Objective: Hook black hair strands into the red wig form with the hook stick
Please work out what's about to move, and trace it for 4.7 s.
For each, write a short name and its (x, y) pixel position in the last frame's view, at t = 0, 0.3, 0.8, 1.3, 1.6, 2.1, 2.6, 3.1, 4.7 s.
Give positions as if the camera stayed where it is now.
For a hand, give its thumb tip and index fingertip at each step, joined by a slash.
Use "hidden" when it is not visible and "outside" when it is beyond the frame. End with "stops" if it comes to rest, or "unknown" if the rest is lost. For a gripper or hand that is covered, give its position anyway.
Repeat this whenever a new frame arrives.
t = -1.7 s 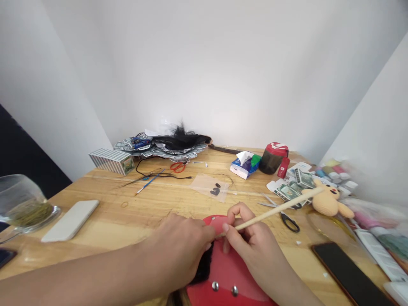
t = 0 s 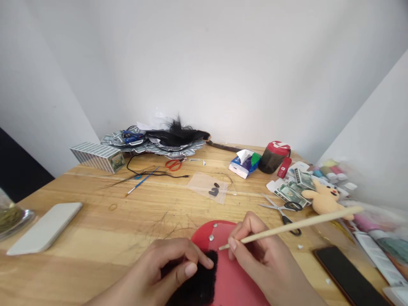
wooden hook stick: (288, 227) (283, 221) (278, 222) (279, 226) (280, 228) (278, 225) (271, 222) (273, 224) hidden
thin black hair strand: (188, 243) outside (191, 251) (201, 247) (199, 249) (199, 247) (199, 250) (198, 254) (197, 248)
left hand: (198, 260)/(208, 272) (196, 247)/(197, 264) (183, 240)/(183, 252) (192, 220)/(188, 236) (194, 224)/(188, 241) (193, 221)/(186, 235) (195, 226)/(187, 240) (198, 233)/(189, 245) (201, 246)/(191, 262)
right hand: (228, 238)/(237, 251) (230, 231)/(240, 244) (227, 229)/(235, 238) (224, 234)/(229, 246) (223, 234)/(228, 244) (227, 234)/(237, 252) (228, 229)/(240, 252) (227, 227)/(241, 255) unknown

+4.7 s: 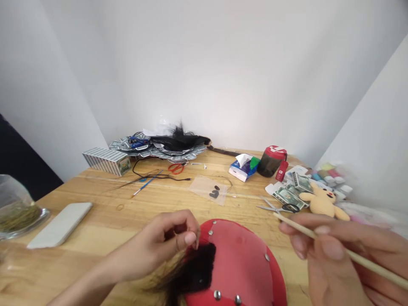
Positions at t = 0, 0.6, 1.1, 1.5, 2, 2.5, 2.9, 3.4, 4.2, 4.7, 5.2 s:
wooden hook stick: hidden hidden (296, 253) (277, 264) (279, 265) (291, 260) (295, 247) (294, 243) (294, 237) (286, 227) (279, 223)
thin black hair strand: (198, 237) (178, 200) hidden hidden hidden hidden hidden hidden hidden hidden (214, 244)
left hand: (200, 234)/(192, 249) (171, 194)/(177, 193) (198, 286)/(205, 297) (202, 290)/(198, 296) (198, 293)/(202, 300) (196, 291)/(197, 305) (196, 291)/(195, 305) (194, 291)/(193, 299) (193, 291)/(192, 297) (188, 291)/outside (207, 239)/(200, 256)

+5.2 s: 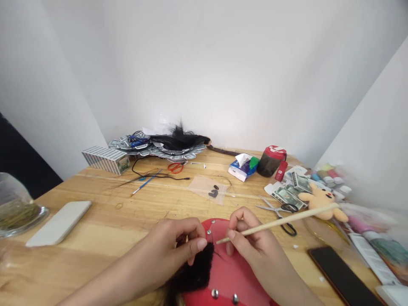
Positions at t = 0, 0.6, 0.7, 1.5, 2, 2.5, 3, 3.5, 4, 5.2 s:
wooden hook stick: (277, 223) (273, 220) (273, 221) (273, 224) (278, 234) (276, 232) (272, 226) (275, 222) (271, 222) (288, 237)
thin black hair strand: (212, 243) (218, 248) (218, 246) (219, 237) (206, 237) (211, 219) (197, 223) (214, 237) (214, 242) hidden
left hand: (206, 238)/(199, 255) (211, 235)/(207, 249) (211, 232)/(206, 246) (223, 226)/(215, 237) (200, 234)/(185, 252) (206, 202)/(198, 212) (205, 204)/(194, 219) (214, 234)/(210, 240) (212, 235)/(207, 245) (207, 240)/(215, 246)
right hand: (227, 228)/(231, 233) (227, 228)/(231, 233) (227, 229)/(230, 234) (221, 232)/(219, 246) (221, 234)/(224, 247) (221, 235)/(222, 248) (220, 231)/(220, 242) (226, 226)/(231, 249) (226, 226)/(230, 249) (228, 232)/(228, 246)

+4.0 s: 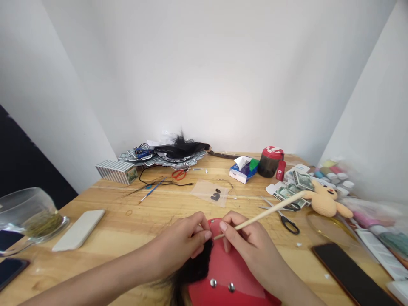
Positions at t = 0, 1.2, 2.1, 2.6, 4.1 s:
wooden hook stick: (260, 216) (274, 228) (264, 219) (265, 216) (256, 212)
thin black hair strand: (211, 237) hidden (202, 235) (214, 240) hidden
left hand: (209, 231)/(205, 240) (206, 237)/(214, 242) (199, 226)/(199, 234) (212, 232)/(210, 237) (201, 257)/(208, 253)
right hand: (220, 222)/(225, 242) (222, 227)/(223, 239) (221, 222)/(222, 234) (222, 222)/(223, 234) (221, 214)/(225, 239)

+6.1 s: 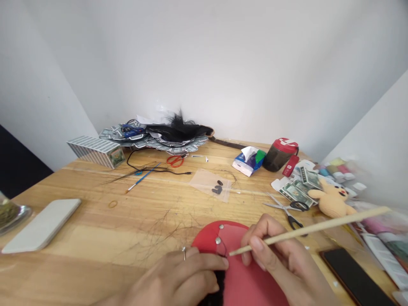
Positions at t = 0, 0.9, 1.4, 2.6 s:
wooden hook stick: (307, 230) (303, 239) (301, 239) (283, 228)
thin black hair strand: (224, 247) (222, 249) (223, 254) (224, 264)
left hand: (211, 282)/(217, 287) (212, 264)/(209, 277) (209, 262)/(206, 273) (217, 272)/(216, 285)
right hand: (249, 232)/(249, 260) (242, 240)/(243, 263) (243, 243)/(243, 266) (241, 236)/(250, 268)

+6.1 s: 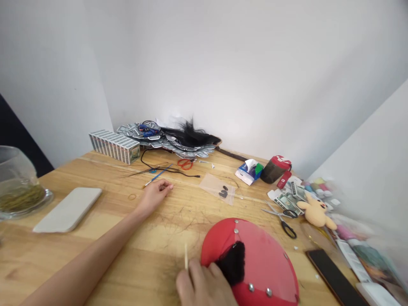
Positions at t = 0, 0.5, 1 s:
wooden hook stick: (186, 258) (221, 265) (265, 274)

